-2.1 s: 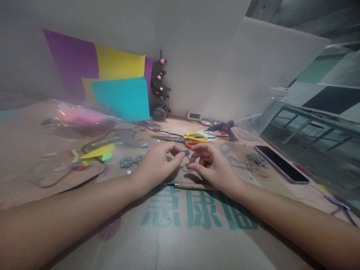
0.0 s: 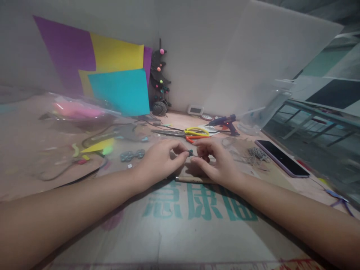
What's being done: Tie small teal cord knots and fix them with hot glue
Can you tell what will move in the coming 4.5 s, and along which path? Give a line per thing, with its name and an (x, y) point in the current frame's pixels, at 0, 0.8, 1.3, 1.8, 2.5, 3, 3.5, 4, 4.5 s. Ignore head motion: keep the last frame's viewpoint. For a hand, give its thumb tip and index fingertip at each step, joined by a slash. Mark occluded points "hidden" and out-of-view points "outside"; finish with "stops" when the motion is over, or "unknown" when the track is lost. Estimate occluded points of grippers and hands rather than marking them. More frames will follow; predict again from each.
small teal cord knot: (190, 153) (190, 151) (190, 151) (192, 152) (189, 148) (187, 146) (188, 146) (191, 153) (192, 154)
right hand: (192, 159)/(194, 146) (195, 156)/(193, 156) (196, 156)/(195, 155) (194, 156)/(192, 157) (196, 157)/(202, 147) (211, 143)/(209, 146) (195, 154)/(194, 156) (195, 158)/(193, 160) (195, 151)/(196, 154)

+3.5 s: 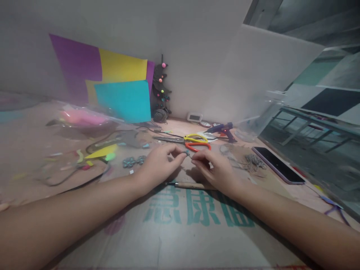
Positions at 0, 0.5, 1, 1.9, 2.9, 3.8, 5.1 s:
small teal cord knot: (187, 153) (190, 159) (191, 161) (188, 156) (191, 161) stops
left hand: (185, 154)/(184, 160) (187, 161)/(185, 165) (187, 162)/(187, 167) (188, 157)/(186, 164) (189, 162)/(191, 166) (188, 161)/(192, 160) (191, 162)/(188, 165)
right hand: (194, 161)/(193, 162) (193, 165)/(192, 166) (194, 158)/(195, 161) (192, 164)/(194, 152) (194, 162)/(193, 162) stops

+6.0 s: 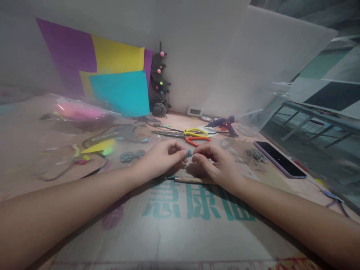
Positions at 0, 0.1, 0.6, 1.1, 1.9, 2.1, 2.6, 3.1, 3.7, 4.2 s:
right hand: (195, 155)/(194, 156) (195, 155)/(194, 157) (192, 151)/(194, 153) (193, 151)/(191, 150) (191, 150)/(194, 157) (190, 152)/(194, 158) (194, 150)/(192, 155) (191, 155)/(192, 157) stops

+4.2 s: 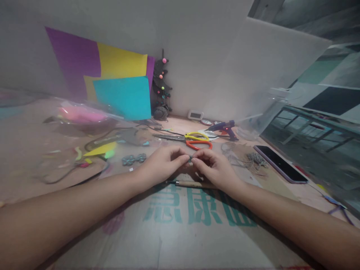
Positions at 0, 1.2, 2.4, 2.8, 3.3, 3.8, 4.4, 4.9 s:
blue hot glue gun: (223, 126) (223, 126) (223, 126) (223, 126) (223, 126) (223, 126) (232, 122) (237, 120)
right hand: (192, 160)/(193, 163) (193, 158)/(194, 164) (195, 158)/(195, 167) (193, 160)/(194, 165) (195, 159)/(197, 162) (226, 135)/(234, 143) unknown

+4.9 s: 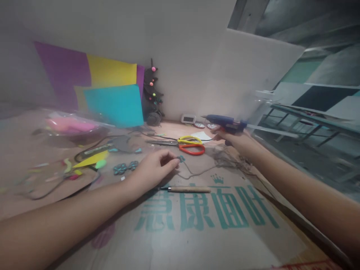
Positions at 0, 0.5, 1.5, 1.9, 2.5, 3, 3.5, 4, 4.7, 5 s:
blue hot glue gun: (226, 122) (220, 165) (217, 168) (218, 168) (218, 168) (218, 168) (218, 167) (218, 166) (240, 121) (223, 121)
right hand: (216, 132)/(213, 132) (207, 173)/(207, 170) (205, 175)/(213, 174) (205, 174)/(213, 175) (206, 174)/(213, 175) (206, 173)/(214, 175) (205, 173)/(215, 174) (205, 173)/(215, 174) (231, 127)/(228, 133) (218, 129)/(217, 127)

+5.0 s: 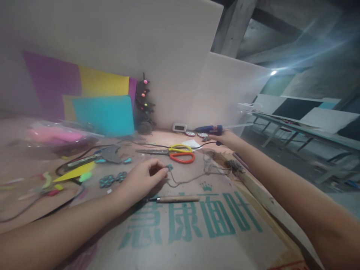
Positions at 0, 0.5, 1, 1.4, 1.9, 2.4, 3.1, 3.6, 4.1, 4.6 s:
blue hot glue gun: (211, 130) (203, 138) (200, 139) stops
left hand: (170, 170)/(165, 176) (169, 170)/(164, 176) (165, 163)/(163, 168) (165, 167)/(163, 173) (167, 169)/(164, 174) (167, 169)/(164, 174) (166, 166)/(163, 172) (167, 170)/(165, 176) (169, 175)/(167, 183) (168, 171)/(165, 176)
right hand: (207, 137)/(206, 135) (208, 145)/(210, 143) (170, 181)/(170, 167) (175, 172)/(173, 167) (175, 174)/(175, 169) (176, 174)/(174, 168) (176, 170)/(172, 166) (174, 171)/(175, 173) (173, 167)/(177, 171) (172, 165)/(172, 169)

